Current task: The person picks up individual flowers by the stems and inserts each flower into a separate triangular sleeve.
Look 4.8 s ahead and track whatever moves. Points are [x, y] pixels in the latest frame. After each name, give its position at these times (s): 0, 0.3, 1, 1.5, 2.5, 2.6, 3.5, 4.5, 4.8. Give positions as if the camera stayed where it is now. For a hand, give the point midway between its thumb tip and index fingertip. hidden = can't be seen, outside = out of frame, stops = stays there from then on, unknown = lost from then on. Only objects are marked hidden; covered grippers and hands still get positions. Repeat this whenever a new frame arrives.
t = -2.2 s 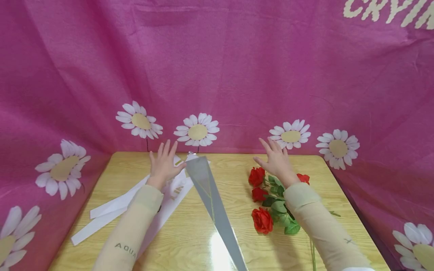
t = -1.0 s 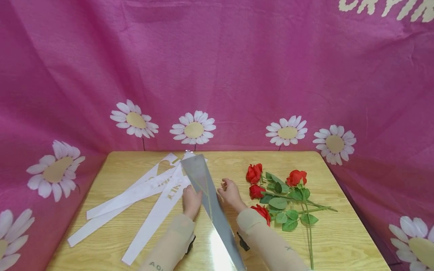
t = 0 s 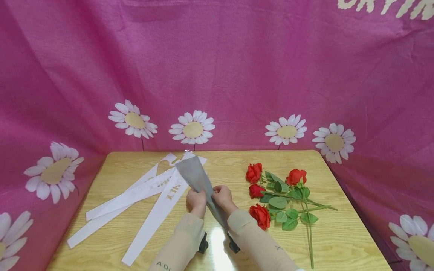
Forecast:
gray translucent triangular flower sleeve: [210, 199] [210, 201] [202, 206] [202, 204] [204, 197] [205, 197] [192, 204] stops
left hand: [204, 190] [205, 187] [211, 180] [210, 187] [206, 187] [206, 187] [232, 183] stops
right hand: [216, 189] [216, 189] [222, 173] [243, 161] [249, 183] [249, 184] [242, 187] [233, 192] [232, 192]

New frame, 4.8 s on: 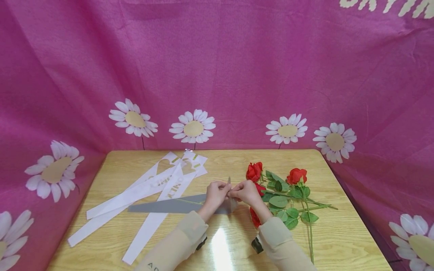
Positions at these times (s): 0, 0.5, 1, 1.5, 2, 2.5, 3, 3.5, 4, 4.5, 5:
left hand: [233, 184] [230, 184] [225, 187] stops
right hand: [232, 191] [232, 190] [236, 188] [238, 188] [238, 189] [238, 187] [269, 164] [298, 168] [302, 183] [301, 186] [303, 187]

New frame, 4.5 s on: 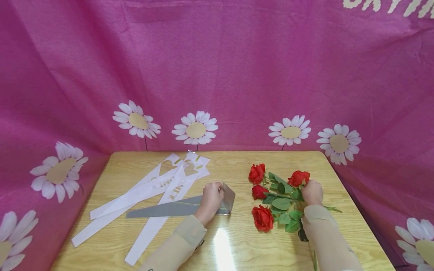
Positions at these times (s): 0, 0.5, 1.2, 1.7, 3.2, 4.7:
red rose with leafy stem: [299, 180] [299, 180] [305, 178] [306, 180] [307, 145] [273, 140]
right hand: [304, 188] [307, 189] [304, 186] [303, 186] [296, 153] [267, 153]

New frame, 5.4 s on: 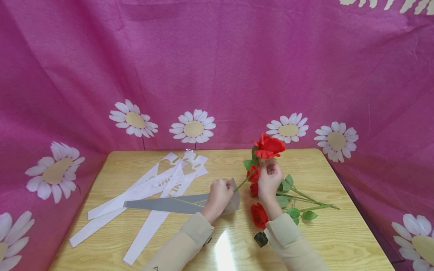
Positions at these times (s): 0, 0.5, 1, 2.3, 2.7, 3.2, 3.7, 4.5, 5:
gray translucent triangular flower sleeve: [189, 204] [189, 204] [190, 204] [190, 201] [189, 200] [189, 194] [190, 184] [193, 186] [196, 187]
red rose with leafy stem: [269, 149] [264, 157] [259, 163] [248, 171] [246, 173] [245, 174] [244, 176] [242, 171] [243, 164]
left hand: [234, 185] [233, 182] [234, 181] [235, 174] [234, 173] [232, 172] [233, 172] [233, 168] [233, 163]
right hand: [263, 160] [259, 168] [254, 171] [244, 177] [243, 180] [240, 179] [240, 179] [247, 174] [251, 166]

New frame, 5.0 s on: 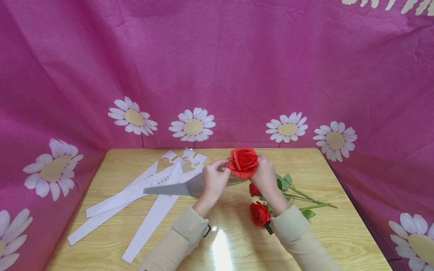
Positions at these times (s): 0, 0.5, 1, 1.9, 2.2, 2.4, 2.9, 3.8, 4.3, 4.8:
gray translucent triangular flower sleeve: [196, 185] [196, 186] [195, 185] [195, 186] [193, 188] [191, 190] [189, 187] [185, 187] stops
red rose with leafy stem: [243, 163] [242, 162] [237, 156] [236, 153] [232, 153] [232, 154] [231, 156] [228, 162] [227, 166] [230, 165]
left hand: [233, 162] [230, 158] [227, 154] stops
right hand: [251, 165] [253, 158] [249, 155] [252, 140] [238, 151] [237, 153] [234, 157] [228, 164] [228, 165] [233, 164]

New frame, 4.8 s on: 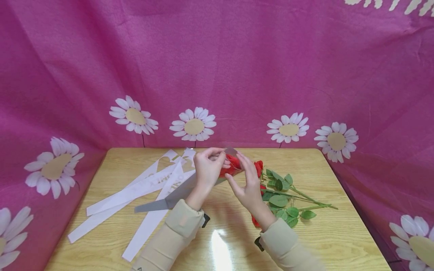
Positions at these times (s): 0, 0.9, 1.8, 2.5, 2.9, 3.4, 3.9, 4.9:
gray translucent triangular flower sleeve: [186, 189] [192, 188] [200, 190] [210, 190] [217, 191] [228, 200] [234, 202] [238, 202]
red rose with leafy stem: [231, 165] [234, 167] [232, 166] [235, 154] [235, 153] [233, 152] [233, 155] [233, 155]
left hand: [227, 151] [233, 153] [212, 163] [215, 168] [220, 168] [227, 172] [232, 175] [234, 178]
right hand: [234, 164] [225, 183] [228, 183] [236, 171] [236, 173] [239, 172] stops

